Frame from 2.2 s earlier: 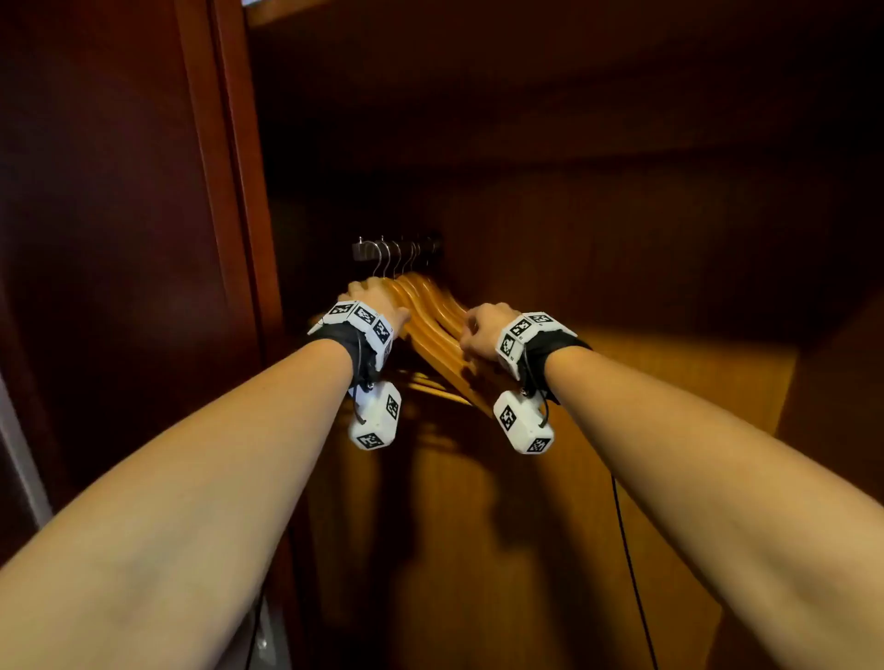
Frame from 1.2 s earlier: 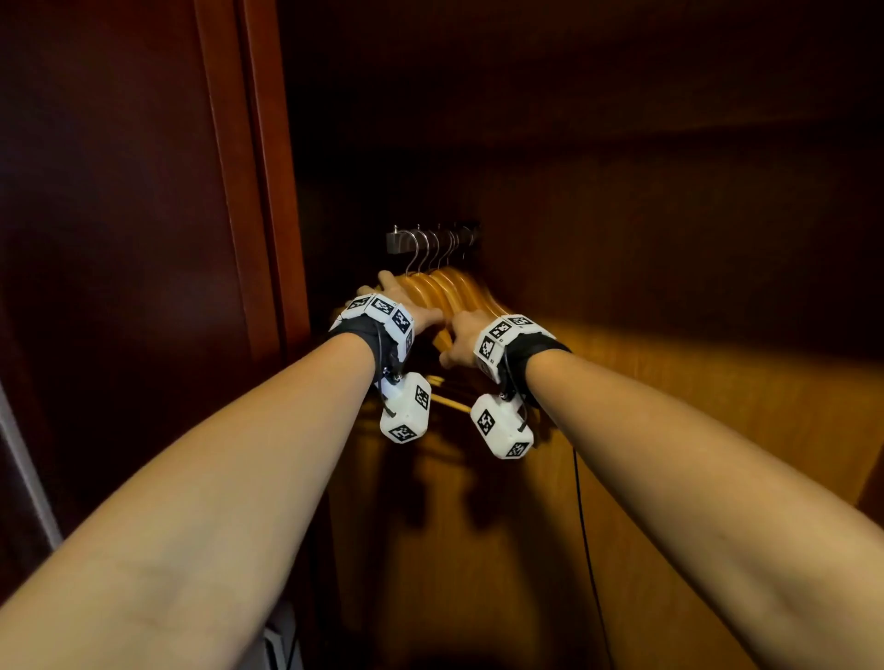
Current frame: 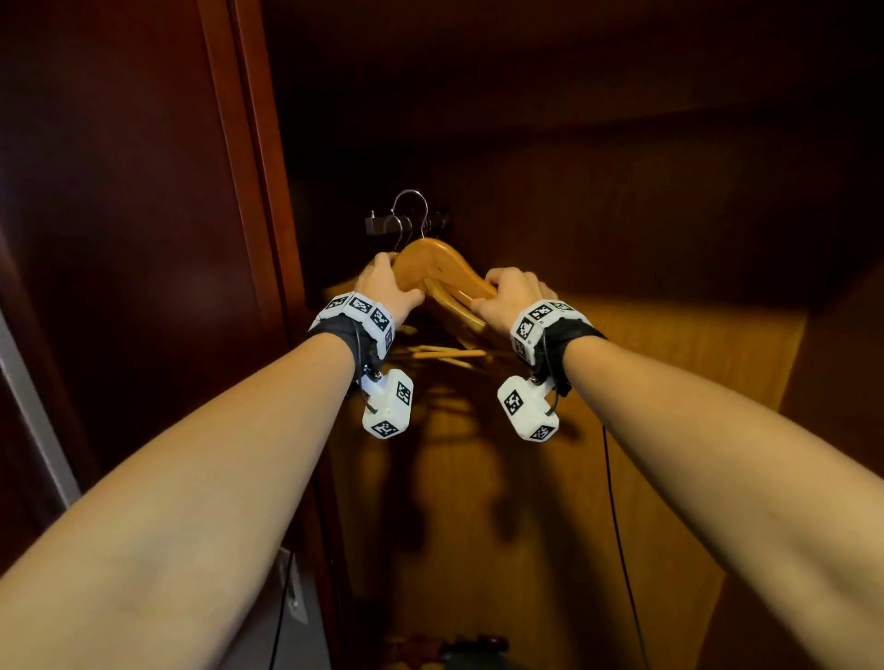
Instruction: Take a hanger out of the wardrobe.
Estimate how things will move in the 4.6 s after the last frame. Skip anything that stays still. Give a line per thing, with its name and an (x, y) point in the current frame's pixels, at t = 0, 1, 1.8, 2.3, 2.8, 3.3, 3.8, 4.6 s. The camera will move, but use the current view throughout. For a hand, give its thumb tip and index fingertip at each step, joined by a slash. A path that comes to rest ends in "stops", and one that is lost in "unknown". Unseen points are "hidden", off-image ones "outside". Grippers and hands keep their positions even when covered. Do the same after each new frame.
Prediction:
wooden hanger: (430, 263) (487, 374) hidden hidden hidden hidden hidden hidden
left hand: (424, 291)/(394, 260) (470, 388)/(472, 380) unknown
right hand: (474, 304)/(482, 301) (512, 432)/(517, 422) unknown

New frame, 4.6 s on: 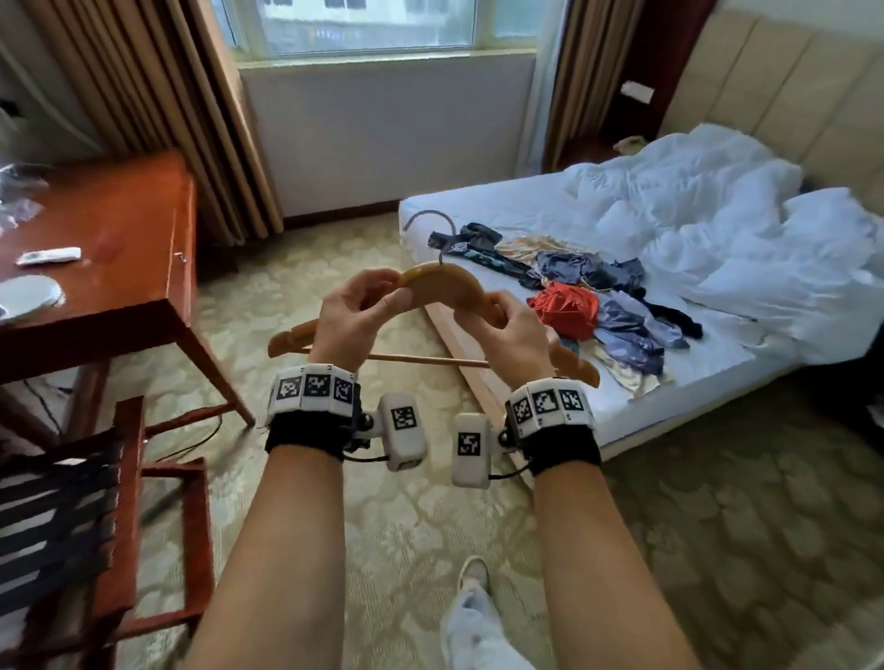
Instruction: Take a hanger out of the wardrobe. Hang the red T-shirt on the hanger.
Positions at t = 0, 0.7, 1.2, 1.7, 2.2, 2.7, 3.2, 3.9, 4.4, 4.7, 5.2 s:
wooden hanger: (442, 285) (554, 153) (589, 145) (604, 197) (605, 251) (590, 264) (584, 272) (577, 265) (602, 231) (616, 226) (633, 222)
red T-shirt: (566, 308) (566, 308) (566, 308) (566, 308) (566, 308) (566, 308) (565, 310) (568, 286) (578, 249) (585, 252) (596, 254)
left hand: (410, 294)/(405, 277) (533, 158)/(531, 150) (575, 143)/(575, 142) (584, 186)/(584, 192) (557, 241)/(559, 241) (542, 277)/(545, 276) (558, 289)/(557, 289) (568, 260)/(567, 262) (578, 224)/(577, 224) (581, 233)/(582, 231) (590, 237)/(587, 241)
right hand: (454, 306)/(457, 296) (559, 163)/(565, 167) (581, 153)/(584, 150) (600, 202)/(603, 205) (603, 255)/(603, 255) (586, 268)/(588, 266) (582, 275)/(581, 273) (570, 266)/(576, 267) (590, 234)/(596, 233) (607, 231)/(610, 226) (623, 225)/(626, 224)

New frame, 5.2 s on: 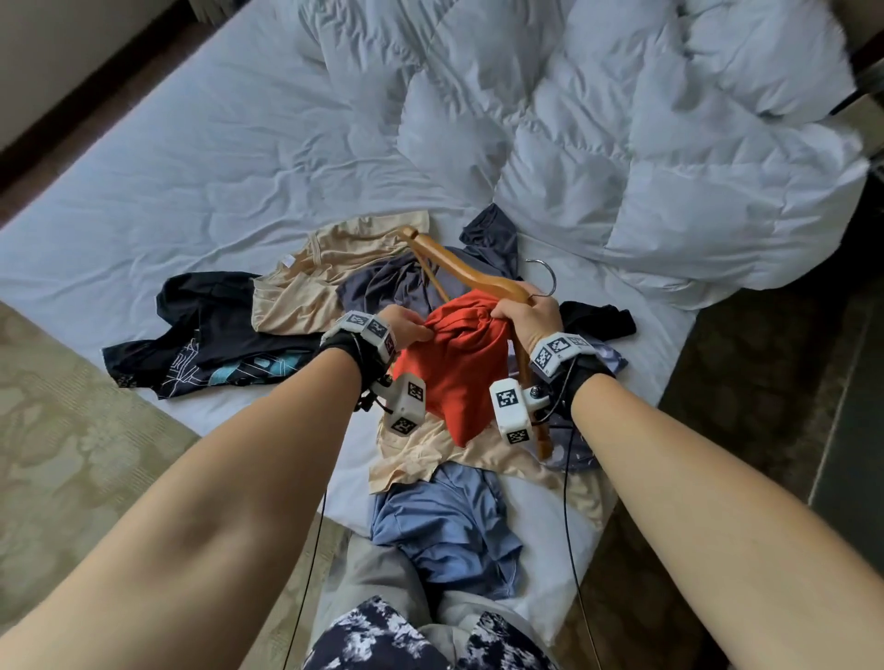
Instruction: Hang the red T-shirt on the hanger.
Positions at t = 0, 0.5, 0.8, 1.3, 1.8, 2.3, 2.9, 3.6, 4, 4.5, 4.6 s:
wooden hanger: (508, 292) (518, 271) (517, 245) (519, 179) (547, 7) outside outside outside outside outside outside
red T-shirt: (457, 359) (451, 334) (439, 325) (448, 287) (451, 269) (427, 268) (397, 216) (359, 142) (374, 201) (412, 269) (402, 249)
left hand: (431, 334)/(426, 332) (422, 269)/(423, 273) (433, 230)/(425, 247) (444, 117)/(452, 139) (453, 52)/(480, 13) (471, 142)/(490, 60) outside outside outside (472, 15)/outside (470, 30)/outside
right hand: (492, 312)/(493, 294) (501, 289)/(509, 266) (504, 264)/(514, 242) (470, 236)/(487, 172) (508, 78)/(526, 1) outside outside outside outside outside outside

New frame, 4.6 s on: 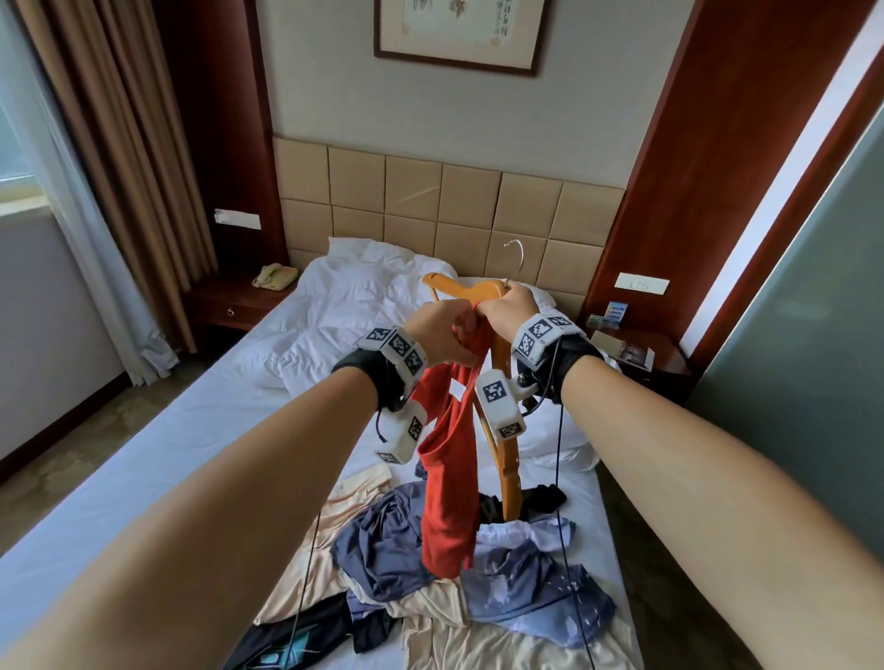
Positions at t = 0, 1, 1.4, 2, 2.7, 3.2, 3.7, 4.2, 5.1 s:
wooden hanger: (485, 293) (498, 306) (506, 295) (517, 309) (480, 312) (462, 299) (473, 293) (472, 288) (461, 283)
red T-shirt: (450, 442) (421, 452) (402, 438) (351, 428) (372, 433) (415, 430) (431, 425) (442, 420) (426, 421)
left hand: (471, 364)/(468, 335) (442, 312)/(431, 315) (397, 293)/(399, 302) (340, 254)/(347, 264) (391, 289)/(392, 299) (446, 278)/(433, 294) (488, 283)/(471, 293) (507, 275)/(472, 297) (515, 274)/(469, 291)
right hand: (480, 308)/(497, 284) (484, 309)/(485, 305) (520, 262)/(505, 305) (536, 282)/(540, 312) (478, 271)/(483, 319) (462, 327)/(456, 301) (469, 318)/(466, 311) (467, 301)/(469, 284) (486, 295)/(468, 306)

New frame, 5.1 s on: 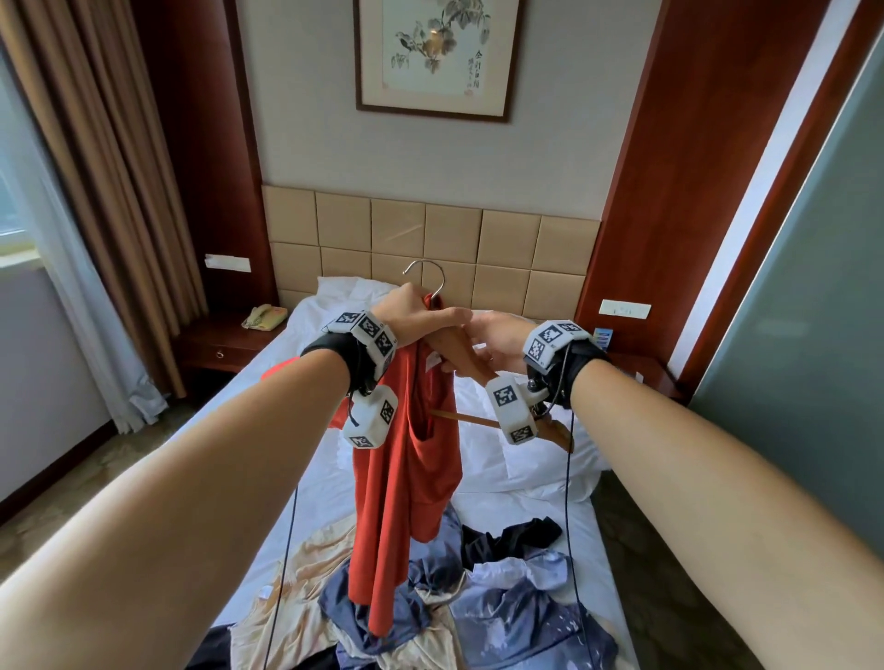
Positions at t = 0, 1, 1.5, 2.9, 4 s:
wooden hanger: (431, 323) (419, 296) (422, 285) (431, 278) (445, 286)
red T-shirt: (403, 460) (421, 439) (435, 437) (439, 431) (462, 446)
left hand: (480, 314)/(441, 331) (438, 281)/(410, 301) (439, 269)/(415, 291) (445, 262)/(421, 286) (470, 264)/(447, 291)
right hand: (458, 333)/(441, 344) (531, 350)/(535, 354) (581, 352)/(572, 350) (571, 375)/(572, 374) (501, 292)/(500, 330)

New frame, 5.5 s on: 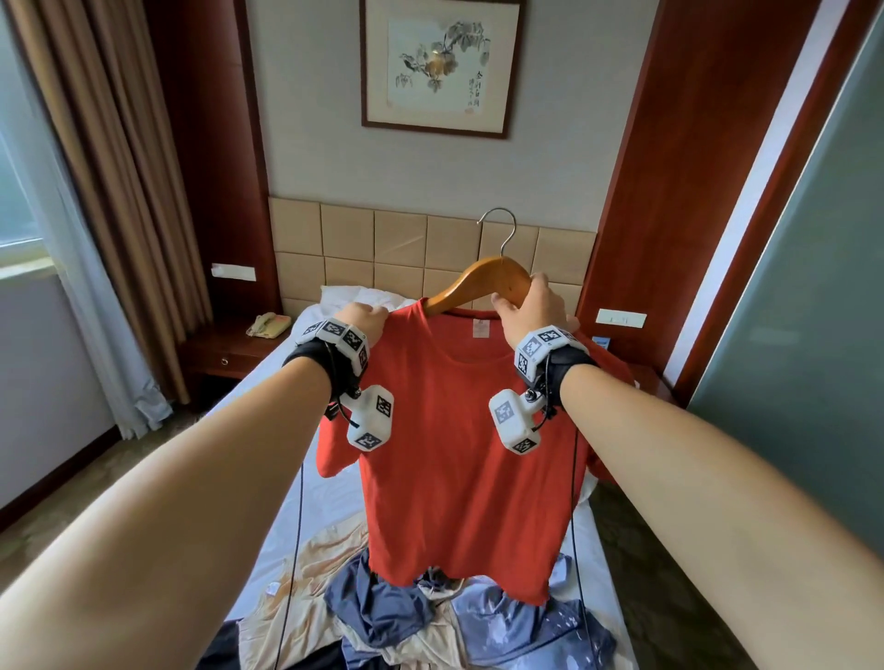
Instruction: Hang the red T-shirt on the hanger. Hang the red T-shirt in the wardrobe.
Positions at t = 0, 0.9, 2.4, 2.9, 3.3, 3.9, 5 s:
wooden hanger: (495, 279) (478, 276) (410, 263) (518, 287) (737, 339) outside hidden
red T-shirt: (463, 449) (436, 455) (426, 444) (497, 476) (679, 568) outside hidden
left hand: (380, 311)/(375, 326) (372, 289)/(373, 308) (430, 239)/(402, 266) (543, 265)/(509, 289) (779, 315)/(725, 338) outside unknown
right hand: (497, 292)/(523, 292) (477, 293)/(503, 295) (558, 318)/(564, 345) (598, 320)/(596, 358) (742, 391)/(754, 368) unknown

